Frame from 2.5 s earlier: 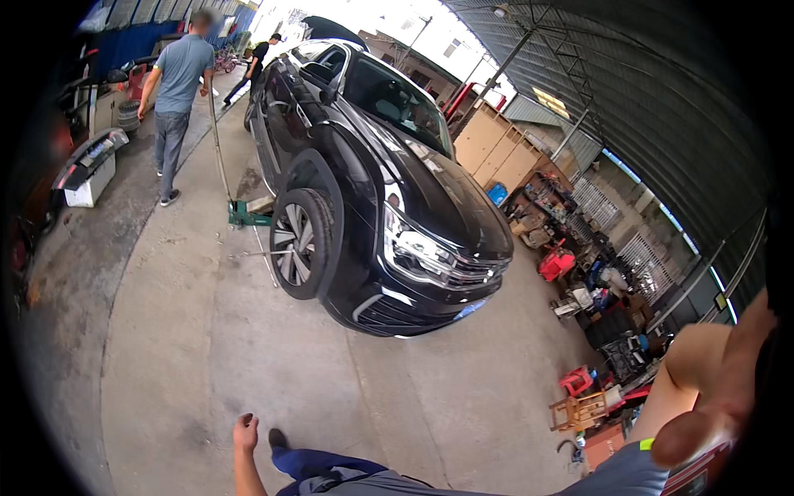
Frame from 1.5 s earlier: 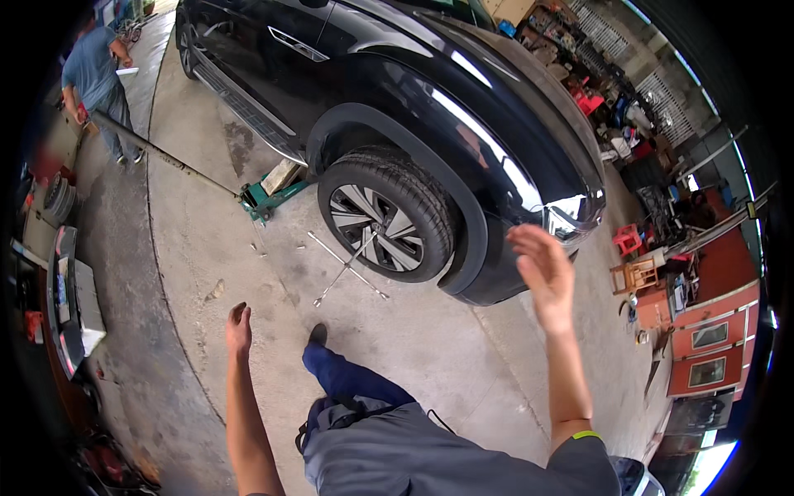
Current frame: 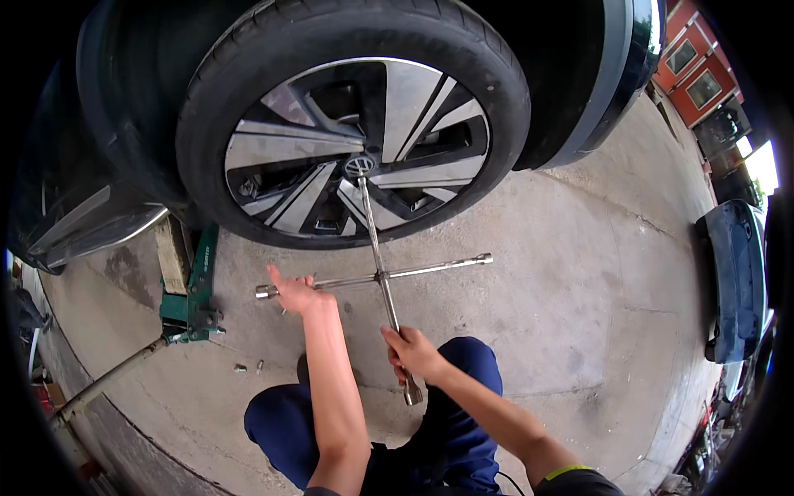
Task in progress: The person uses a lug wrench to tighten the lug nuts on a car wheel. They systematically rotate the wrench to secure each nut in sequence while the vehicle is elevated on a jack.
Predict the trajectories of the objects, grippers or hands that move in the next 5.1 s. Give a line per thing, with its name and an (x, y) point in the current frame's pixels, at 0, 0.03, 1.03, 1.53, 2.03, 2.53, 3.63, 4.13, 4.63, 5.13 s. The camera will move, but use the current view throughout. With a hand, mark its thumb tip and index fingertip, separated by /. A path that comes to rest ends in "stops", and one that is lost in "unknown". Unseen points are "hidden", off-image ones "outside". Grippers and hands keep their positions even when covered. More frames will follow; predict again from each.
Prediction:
chrome cross lug wrench: (381, 275) (383, 273) (371, 285) (397, 338) (458, 326) (448, 332) (508, 412) (441, 398) (403, 313) (403, 269)
steel lug bolt: hidden hidden (276, 315) (276, 315) (280, 304) (331, 282) (333, 354) (379, 226) (377, 169) hidden
left hand: (271, 265)/(287, 279) (272, 267)/(287, 280) (311, 267)/(304, 274) (289, 333)/(281, 324) (294, 315)/(288, 307) (319, 270)/(328, 271) (304, 263)/(311, 292) (371, 226)/(376, 231) (376, 173)/(384, 177) (346, 281)/(360, 283)
right hand: (387, 326)/(394, 343) (386, 325)/(395, 334) (385, 292)/(392, 249) (380, 348)/(396, 337) (464, 315)/(455, 335) (460, 313)/(446, 340) (531, 385)/(489, 403) (405, 402)/(421, 390) (373, 326)/(398, 312) (363, 271)/(388, 261)

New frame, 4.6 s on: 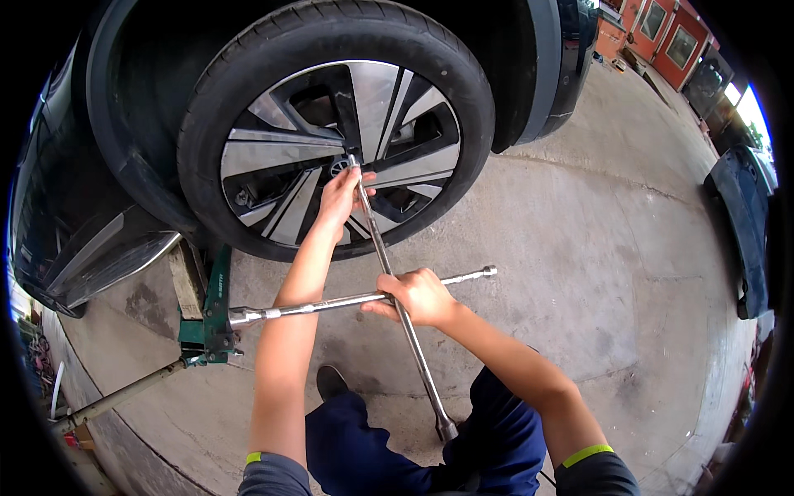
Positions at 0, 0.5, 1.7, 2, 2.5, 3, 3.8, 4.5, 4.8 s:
chrome cross lug wrench: (395, 293) (381, 245) (384, 239) (374, 250) (378, 247) (387, 243) (375, 247) stops
left hand: (357, 169)/(367, 174) (338, 272)/(355, 276) (398, 275)/(413, 285) (393, 279)/(393, 295) (387, 273)/(406, 278) (406, 273)/(407, 285) (393, 276)/(391, 287) (415, 288)/(410, 289) (403, 276)/(413, 286)
right hand: (367, 312)/(393, 297) (351, 256)/(376, 247) (422, 337)/(427, 366) (404, 349)/(387, 351) (423, 334)/(402, 352) (421, 337)/(410, 341) (409, 342)/(388, 347) (414, 347)/(394, 353) (426, 340)/(396, 350)

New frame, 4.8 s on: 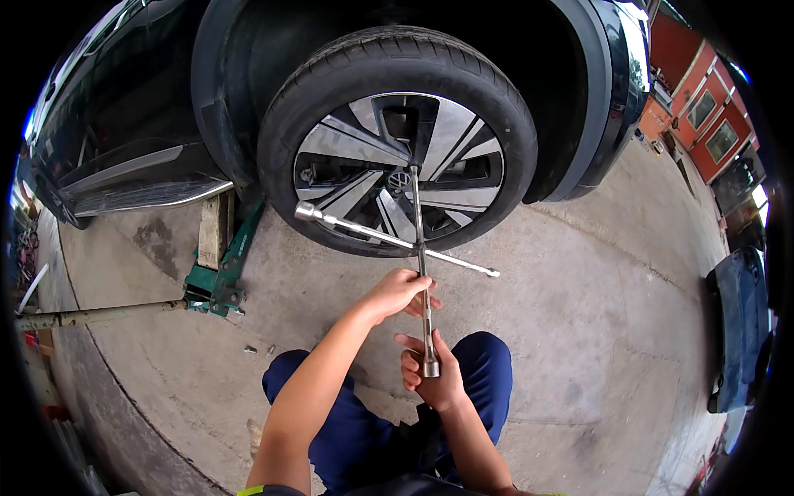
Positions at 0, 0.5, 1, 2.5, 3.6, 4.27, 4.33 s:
chrome cross lug wrench: (419, 248) (422, 246) (418, 247) (415, 247) (418, 258) (401, 273) (413, 277)
left hand: (433, 277)/(435, 289) (435, 276)/(432, 288) (432, 280)/(418, 295) (423, 273)/(410, 283) (399, 256)/(413, 276) (509, 304)/(501, 282) (525, 302)/(516, 291)
right hand: (438, 332)/(412, 335) (438, 329)/(417, 334) (427, 335)/(411, 330) (416, 320)/(400, 327) (394, 334)/(394, 363) (376, 358)/(388, 376) (383, 364)/(395, 389)

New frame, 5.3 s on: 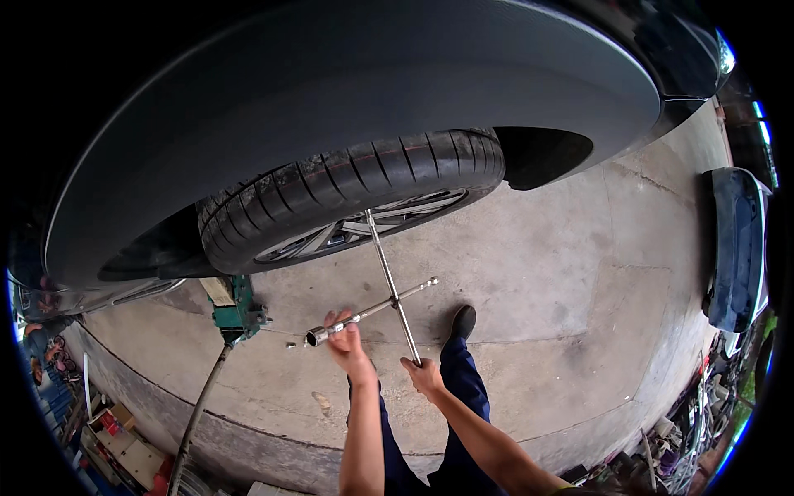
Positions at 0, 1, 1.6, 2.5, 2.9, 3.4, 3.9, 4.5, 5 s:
chrome cross lug wrench: (395, 300) (390, 357) (403, 334) (386, 350) (408, 346) (420, 350) (401, 324) (379, 306) (375, 306)
steel lug bolt: (305, 342) (305, 342) (305, 342) (289, 319) (304, 308) (345, 281) (348, 229) hidden hidden
left hand: (351, 325)/(332, 314) (371, 372)/(378, 399) (312, 356)/(306, 354) (291, 323)/(289, 325) (307, 311)/(303, 317) (351, 282)/(339, 285) (354, 234)/(345, 239) (351, 303)/(349, 316) (395, 365)/(394, 366)
right hand: (403, 360)/(414, 376) (418, 378)/(431, 385) (393, 341)/(412, 336) (379, 355)/(395, 356) (398, 352)/(416, 352) (418, 352)/(432, 359) (394, 326)/(404, 335) (369, 303)/(381, 314) (396, 308)/(376, 321)

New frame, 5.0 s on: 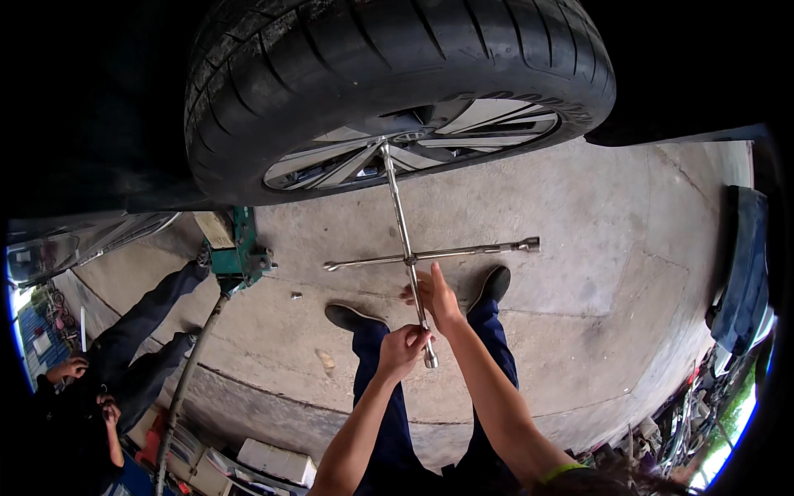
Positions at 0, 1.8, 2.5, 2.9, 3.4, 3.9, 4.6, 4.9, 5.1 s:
chrome cross lug wrench: (411, 258) (399, 259) (396, 261) (403, 259) (391, 261) (390, 260) (408, 253) (393, 257) (399, 256)
left hand: (429, 333)/(426, 333) (420, 292)/(409, 293) (414, 296)/(419, 295) (423, 289)/(406, 278) (483, 254)/(473, 222) (332, 286)/(365, 274) (523, 285)/(515, 268) (309, 330)/(336, 307) (329, 296)/(370, 287)
right hand: (437, 262)/(408, 276) (417, 324)/(421, 337) (413, 321)/(413, 347) (425, 318)/(428, 348) (400, 325)/(400, 332) (398, 330)/(409, 351) (405, 332)/(415, 338) (405, 331)/(415, 346) (407, 329)/(420, 347)

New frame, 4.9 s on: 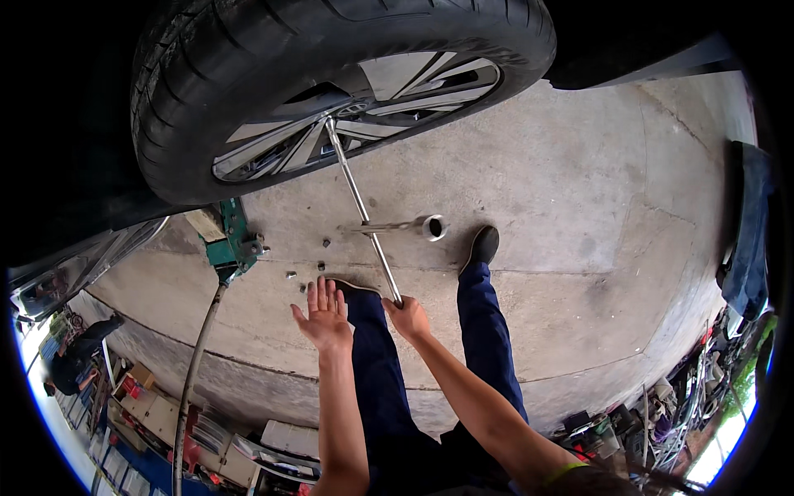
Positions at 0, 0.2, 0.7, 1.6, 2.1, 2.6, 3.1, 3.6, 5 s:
left hand: (289, 306)/(315, 281) (306, 271)/(347, 259) (441, 229)/(390, 208) (293, 245)/(328, 230) (488, 239)/(476, 218) (311, 265)/(349, 255) (399, 247)/(370, 215) (349, 266)/(366, 262) (374, 195)/(385, 212)
right hand: (385, 299)/(397, 314) (387, 297)/(401, 314) (373, 318)/(386, 323) (386, 310)/(395, 327) (379, 307)/(385, 303) (387, 303)/(400, 313) (377, 311)/(386, 315) (400, 298)/(407, 307) (360, 241)/(356, 220)

